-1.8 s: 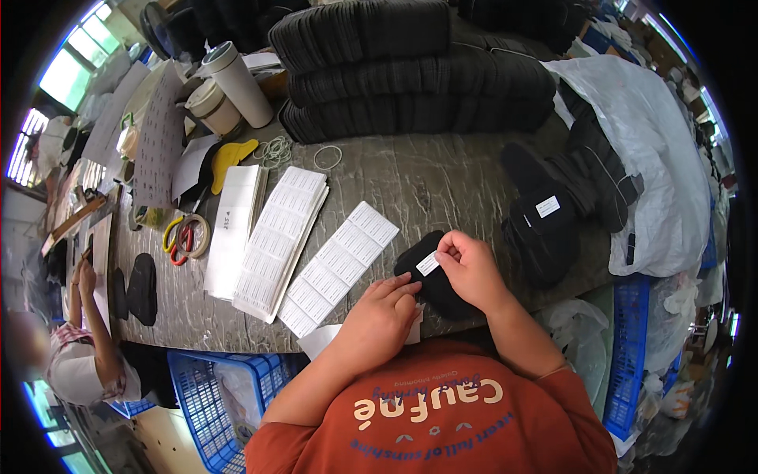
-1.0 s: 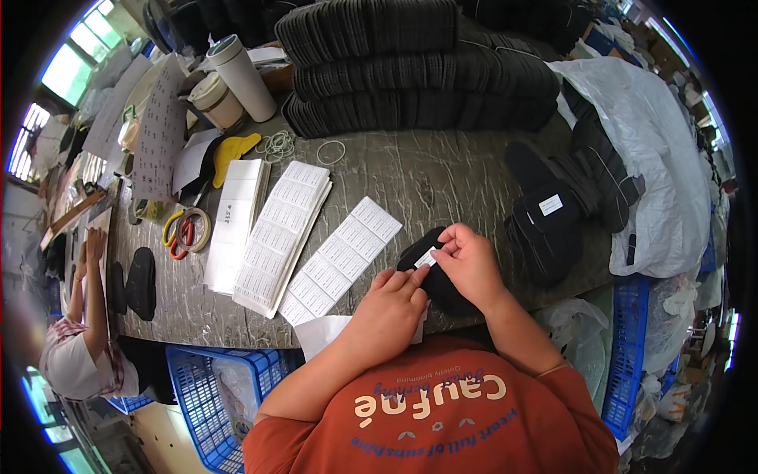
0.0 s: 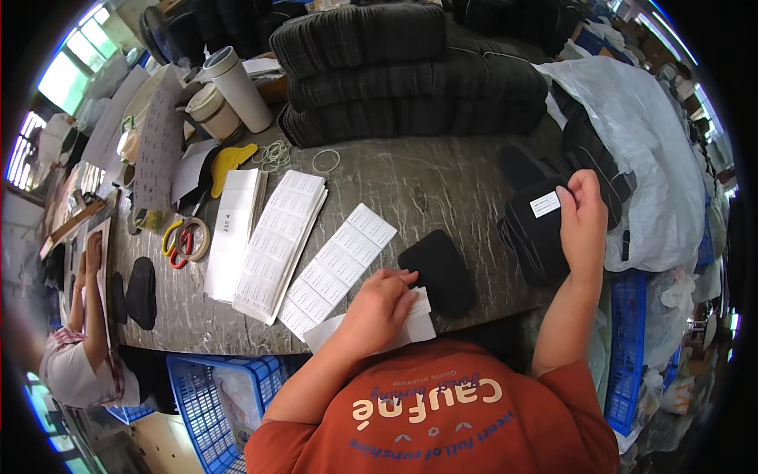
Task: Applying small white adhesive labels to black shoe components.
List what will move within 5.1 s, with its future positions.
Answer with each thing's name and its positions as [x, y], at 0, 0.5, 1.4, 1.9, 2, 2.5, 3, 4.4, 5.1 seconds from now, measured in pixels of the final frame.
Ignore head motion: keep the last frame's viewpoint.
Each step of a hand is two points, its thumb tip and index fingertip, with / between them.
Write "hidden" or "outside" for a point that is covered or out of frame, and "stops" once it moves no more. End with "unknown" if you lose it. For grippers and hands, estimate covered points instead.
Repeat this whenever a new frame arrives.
black shoe piece: [439, 273] [439, 273] [436, 267] [576, 341] [562, 356] stops
black shoe piece: hidden hidden hidden [438, 278] [438, 278] [438, 278] [438, 278] [432, 273] [543, 233]
nearly empty label backing sheet: [373, 326] [396, 319] [402, 327] [412, 331] [415, 333] [416, 334] [417, 333] [407, 319] [406, 319]
thin white paper strip: hidden [408, 301] [451, 235] [613, 316] hidden hidden hidden hidden hidden
small white label: hidden hidden hidden hidden hidden [431, 268] [424, 268] [424, 266] [539, 214]
left hand: [412, 298]/[416, 285] [390, 282]/[387, 287] [413, 300]/[407, 300] [415, 309]/[410, 304] [415, 315]/[411, 309] [415, 324]/[409, 314] [414, 322]/[409, 313] [408, 289]/[406, 284] [407, 291]/[399, 293]
right hand: [560, 186]/[569, 190] [422, 299]/[431, 295] [449, 273]/[452, 251] [588, 336]/[608, 325] [593, 334]/[613, 325] [438, 260]/[441, 259] [431, 261]/[433, 259] [433, 252]/[441, 249] [482, 265]/[487, 248]

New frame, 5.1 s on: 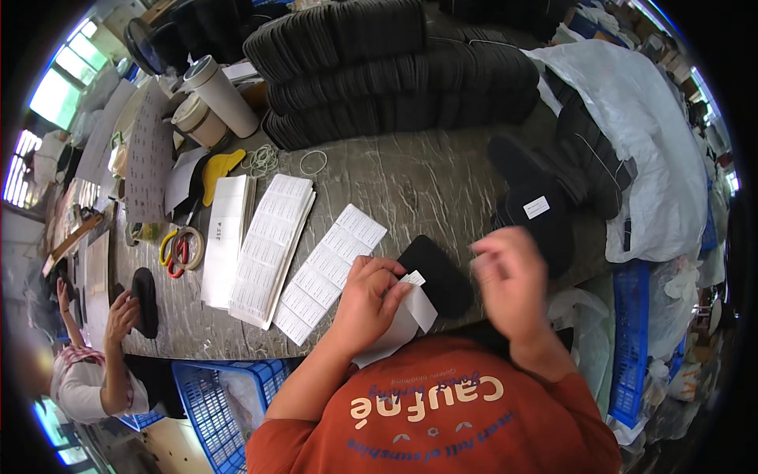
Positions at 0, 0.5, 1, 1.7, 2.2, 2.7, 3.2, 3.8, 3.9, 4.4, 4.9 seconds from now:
black shoe piece: [436, 274] [436, 274] [436, 274] [423, 267] [448, 267] [548, 228] [548, 228] hidden hidden hidden hidden
stack of labeled black shoe pieces: [539, 235] [539, 235] [539, 235] [539, 235] [539, 235] [539, 235] [539, 235] [503, 244] [486, 253] [463, 246] [458, 243]
nearly empty label backing sheet: [403, 318] [415, 336] [414, 332] [421, 323] [395, 320] [478, 309] hidden hidden hidden hidden hidden
small white label: [413, 280] [422, 265] [418, 268] [422, 257] [450, 254] [551, 202] [551, 202] [553, 248] [535, 264] [517, 271] hidden
left hand: [403, 290]/[395, 291] [410, 327]/[400, 321] [409, 319]/[401, 312] [412, 300]/[406, 298] [390, 300]/[383, 299] [458, 304]/[462, 285] [449, 223]/[446, 226] [495, 235]/[471, 181] [481, 254]/[460, 189] [432, 267]/[423, 202] [416, 259]/[411, 207]
right hand: [477, 262]/[482, 245] [427, 254]/[428, 256] [422, 258]/[424, 259] [427, 251]/[431, 232] [468, 238]/[479, 235] [531, 289]/[532, 272] [593, 336]/[601, 331] [492, 265]/[476, 236] [475, 282]/[462, 257] [456, 289]/[507, 236] [467, 296]/[498, 200]

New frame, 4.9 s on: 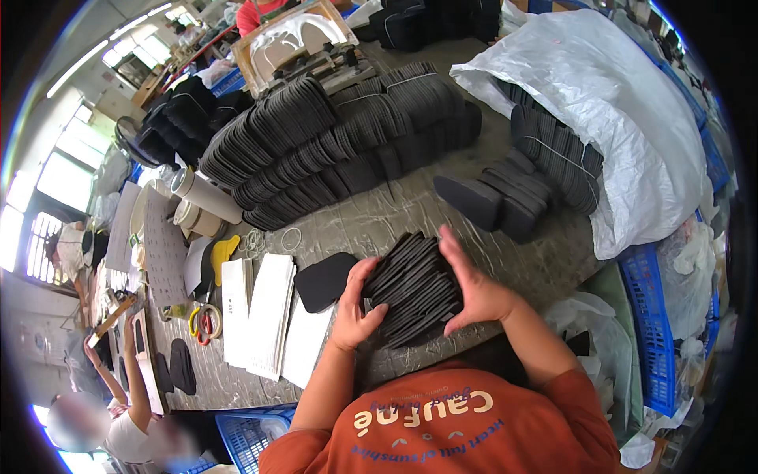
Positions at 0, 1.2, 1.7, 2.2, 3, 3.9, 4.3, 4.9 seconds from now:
stack of labeled black shoe pieces: [412, 289] [410, 314] [408, 312] [409, 308] [413, 267] [421, 242] [410, 272] [411, 273]
rubber band: [290, 238] [290, 238] [290, 238] [290, 238] hidden [406, 274] [415, 277] [410, 273]
left hand: [385, 308]/[372, 262] [419, 371]/[393, 284] [409, 376]/[384, 284] [402, 353]/[392, 281] [359, 245]/[364, 233] [370, 326]/[379, 304] [400, 311]/[378, 246] [387, 236]/[399, 215]
right hand: [442, 332]/[446, 238] [426, 366]/[413, 278] [424, 362]/[417, 271] [428, 348]/[407, 270] [455, 305]/[410, 230] [430, 264]/[429, 191] [419, 300]/[418, 224] [430, 311]/[427, 245]

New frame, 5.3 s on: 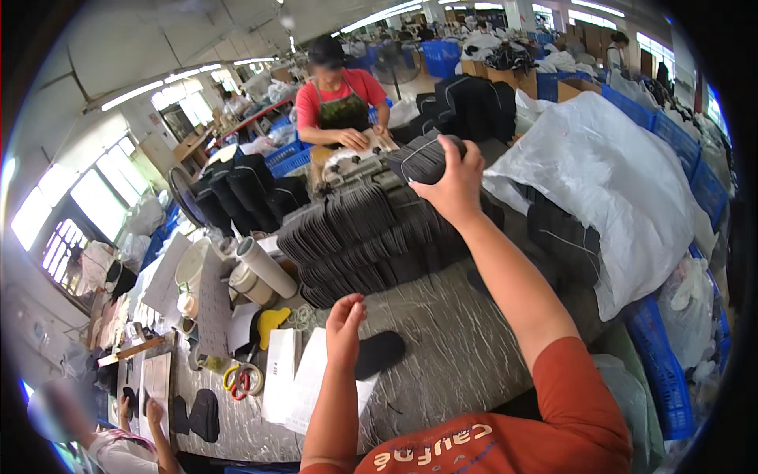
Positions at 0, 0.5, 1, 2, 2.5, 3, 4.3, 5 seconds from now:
stack of labeled black shoe pieces: [426, 160] [409, 185] [407, 192] [417, 194] stops
stack of unlabeled black shoe pieces: [530, 280] [530, 280] [530, 280] [525, 289] [527, 310] [502, 331] [480, 370] [462, 375]
rubber band: [417, 154] [397, 173] [398, 178] hidden hidden hidden hidden hidden
sheet of white labels: [309, 379] [309, 379] [309, 379] [309, 379] [309, 379] [309, 379] [317, 368] [332, 359]
black shoe piece: hidden hidden hidden hidden hidden hidden [491, 361] [467, 371]
left hand: [356, 305]/[358, 297] [268, 240]/[267, 237] [289, 237]/[288, 223] [481, 315]/[486, 281] [491, 354]/[503, 290] [494, 364]/[468, 313] [319, 351]/[314, 349] [342, 356]/[323, 345]
right hand: [415, 183]/[441, 137] [393, 196]/[413, 165] [397, 209]/[414, 180] [526, 309]/[547, 271] [513, 343]/[544, 289] [514, 359]/[542, 310] [493, 365]/[491, 332] [468, 399]/[467, 334]

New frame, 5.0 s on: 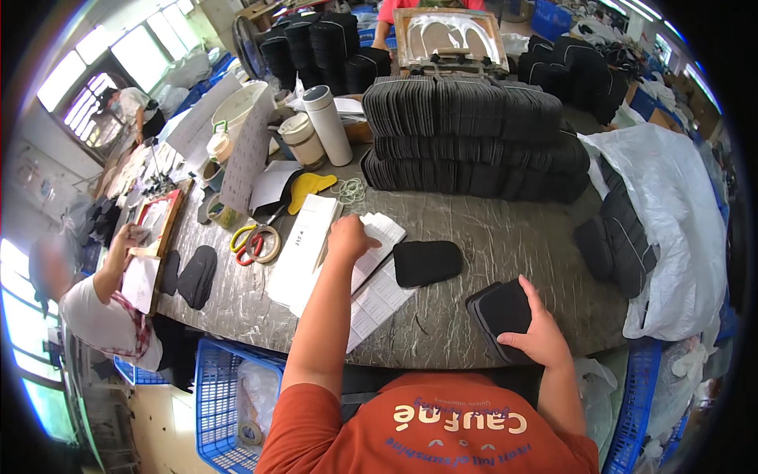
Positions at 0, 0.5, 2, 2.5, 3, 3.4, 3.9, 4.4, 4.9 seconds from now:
sheet of white labels: [371, 246] [382, 265] [425, 313] [427, 313] [431, 307] [432, 317] [470, 338] [461, 363] [462, 359]
black shoe piece: [508, 315] [513, 319] [509, 328] [509, 328] [513, 323] [549, 301] [557, 288] stops
small white label: hidden hidden [503, 307] [502, 305] [505, 301] [548, 284] [555, 278] stops
small white label: hidden hidden hidden hidden hidden hidden [482, 335] [506, 307] [501, 305]
left hand: [375, 248]/[358, 229] [371, 236]/[367, 233] [470, 356]/[466, 349] [478, 353]/[477, 343] [484, 344]/[481, 336] [474, 347]/[471, 342] [475, 328]/[469, 330] [478, 354]/[474, 346] [478, 350]/[475, 342]
right hand: [496, 345]/[520, 278] [514, 318]/[532, 287] [511, 301]/[511, 302] [509, 302]/[511, 295] [515, 295]/[524, 285] [557, 277]/[566, 275] [485, 337]/[494, 327] [515, 297]/[516, 297] [507, 300]/[509, 300]

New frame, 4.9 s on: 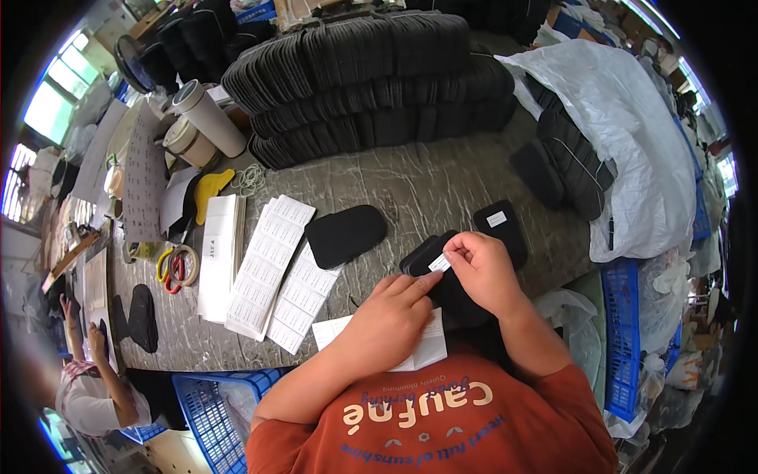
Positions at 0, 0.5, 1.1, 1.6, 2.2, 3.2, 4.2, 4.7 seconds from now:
sheet of white labels: [403, 344] [374, 328] [409, 311] [397, 326] [396, 340] [404, 329] [422, 304] [409, 313]
black shoe piece: [452, 281] [456, 278] [502, 231] [502, 231] [502, 231] hidden hidden hidden
black shoe piece: hidden hidden [449, 272] [449, 272] [449, 272] [493, 239] [503, 234] [503, 234]
small white label: [439, 263] [440, 258] [495, 217] [495, 217] [495, 217] hidden hidden hidden
small white label: hidden hidden hidden [425, 309] [438, 264] [490, 219] stops
left hand: [427, 319]/[421, 311] [433, 307]/[423, 302] [412, 287]/[407, 288] [399, 284]/[396, 293] [426, 318]/[415, 314] [418, 306]/[415, 302] [405, 306]/[410, 288] [397, 306]/[402, 284]
right hand: [447, 253]/[449, 253] [451, 249]/[461, 233] [465, 267]/[474, 256] [429, 311]/[433, 303] [444, 253]/[447, 251] [502, 207]/[510, 204] [461, 252]/[461, 250] [400, 300]/[404, 291]

